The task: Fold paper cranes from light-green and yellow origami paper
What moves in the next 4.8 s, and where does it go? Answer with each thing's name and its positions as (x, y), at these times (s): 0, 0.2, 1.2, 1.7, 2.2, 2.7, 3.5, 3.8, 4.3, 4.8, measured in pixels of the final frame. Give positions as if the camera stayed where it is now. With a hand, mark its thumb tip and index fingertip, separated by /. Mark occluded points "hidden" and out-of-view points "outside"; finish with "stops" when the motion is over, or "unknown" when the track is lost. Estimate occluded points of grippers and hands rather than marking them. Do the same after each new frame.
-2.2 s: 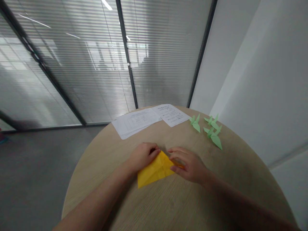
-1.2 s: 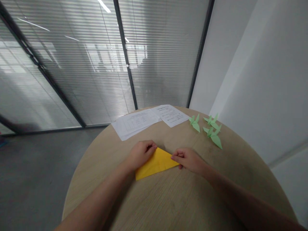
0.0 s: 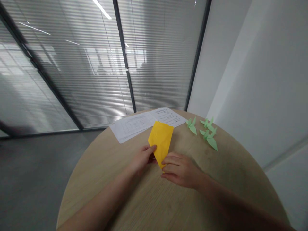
yellow origami paper: (161, 141) (160, 142) (164, 152) (159, 165) (159, 165) (161, 164) (163, 163) (163, 163) (162, 162) (167, 171)
left hand: (159, 144)/(160, 151) (158, 146)/(158, 150) (153, 150)/(156, 143) (155, 154)/(158, 153) (156, 155)/(158, 154) (158, 164)/(158, 153) (158, 164)/(158, 152) (159, 163)/(159, 150) (155, 155)/(155, 155) (164, 158)/(162, 162)
right hand: (163, 175)/(162, 174) (168, 166)/(165, 158) (172, 152)/(170, 146) (172, 160)/(165, 158) (166, 166)/(163, 166) (168, 165)/(162, 166) (179, 167)/(181, 173) (173, 158)/(169, 155) (171, 161)/(165, 151) (166, 158)/(166, 160)

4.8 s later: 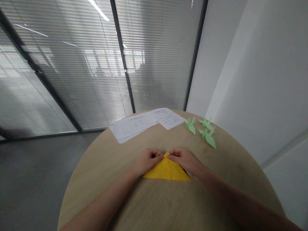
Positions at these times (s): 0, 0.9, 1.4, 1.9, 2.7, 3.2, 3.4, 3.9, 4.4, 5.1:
yellow origami paper: (167, 170) (169, 172) (178, 154) (172, 165) (161, 167) (146, 145) (150, 146) (160, 150) (162, 152) (166, 154)
left hand: (164, 157)/(162, 161) (162, 161)/(160, 166) (152, 156)/(150, 160) (165, 159)/(160, 166) (162, 153)/(160, 161) (145, 136)/(144, 141) (148, 137)/(148, 141) (155, 143)/(152, 142) (155, 144)/(153, 144) (159, 146)/(157, 146)
right hand: (165, 157)/(166, 160) (168, 155)/(168, 158) (180, 142)/(180, 144) (170, 150)/(170, 151) (165, 160)/(168, 162) (172, 149)/(175, 154) (170, 150)/(170, 151) (163, 159)/(161, 150) stops

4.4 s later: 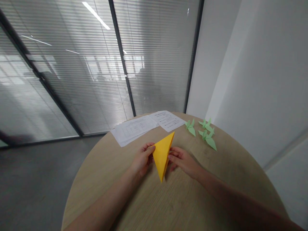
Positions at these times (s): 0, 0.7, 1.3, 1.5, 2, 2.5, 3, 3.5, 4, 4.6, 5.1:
yellow origami paper: (163, 154) (167, 157) (173, 160) (173, 161) (177, 162) (179, 161) (178, 159) (172, 149) (164, 150) (163, 154) (163, 152)
left hand: (156, 147)/(154, 146) (161, 149)/(158, 149) (165, 152)/(163, 152) (165, 152)/(165, 153) (166, 161)/(168, 153) (166, 161)/(169, 154) (165, 159)/(168, 155) (162, 151)/(162, 151) (157, 148)/(156, 145) (157, 149)/(155, 144) (165, 155)/(165, 153)
right hand: (166, 157)/(163, 152) (166, 159)/(163, 154) (166, 157)/(164, 156) (166, 157)/(164, 156) (169, 157)/(166, 156) (172, 152)/(167, 154) (173, 154)/(168, 159) (174, 153)/(167, 153) (178, 143)/(168, 147) (167, 157)/(165, 146) (166, 160)/(165, 158)

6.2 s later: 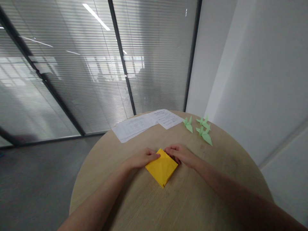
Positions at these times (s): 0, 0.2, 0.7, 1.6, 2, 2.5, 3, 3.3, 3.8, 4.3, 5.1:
yellow origami paper: (162, 167) (164, 170) (170, 152) (165, 149) (164, 156) (162, 152) (161, 153) (163, 153) (161, 152) (158, 148) (161, 150)
left hand: (162, 155)/(158, 165) (165, 157)/(156, 167) (160, 152)/(155, 160) (160, 147)/(158, 152) (164, 151)/(166, 155) (162, 148)/(163, 152) (162, 145)/(163, 151) (164, 148)/(166, 151) (161, 145)/(162, 147) (158, 141)/(159, 144) (160, 142)/(163, 147)
right hand: (164, 151)/(164, 153) (163, 156)/(165, 156) (172, 141)/(172, 144) (169, 147)/(169, 141) (167, 151)/(168, 145) (169, 148)/(168, 140) (168, 149)/(165, 148) (167, 152)/(166, 145) (165, 158)/(165, 140) (166, 159)/(165, 138) (170, 142)/(167, 147)

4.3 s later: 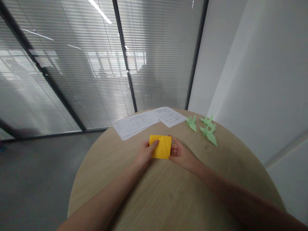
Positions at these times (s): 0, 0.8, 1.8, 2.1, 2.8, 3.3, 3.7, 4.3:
yellow origami paper: (161, 147) (163, 149) (167, 155) (164, 149) (169, 149) (166, 155) (167, 156) (170, 149)
left hand: (160, 140)/(161, 142) (163, 141)/(165, 146) (166, 148)/(165, 148) (159, 144)/(159, 138) (161, 142)/(162, 143) (163, 146)/(161, 140) (162, 148)/(164, 143) (170, 151)/(167, 158)
right hand: (168, 159)/(167, 137) (173, 141)/(170, 146) (170, 147)/(174, 151) (170, 146)/(173, 149) (171, 145)/(168, 144) (167, 151)/(165, 152) (166, 152)/(165, 153) (171, 144)/(169, 145)

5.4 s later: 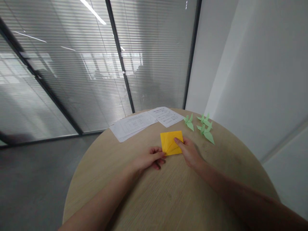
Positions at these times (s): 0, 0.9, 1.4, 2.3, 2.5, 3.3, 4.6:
yellow origami paper: (171, 143) (167, 159) (166, 158) (166, 156) (166, 156) (165, 161) (166, 156)
left hand: (168, 156)/(166, 157) (163, 148)/(163, 144) (162, 148)/(163, 148) (162, 147)/(163, 148) (163, 149)/(162, 154) (164, 152)/(163, 156) (159, 146)/(157, 152)

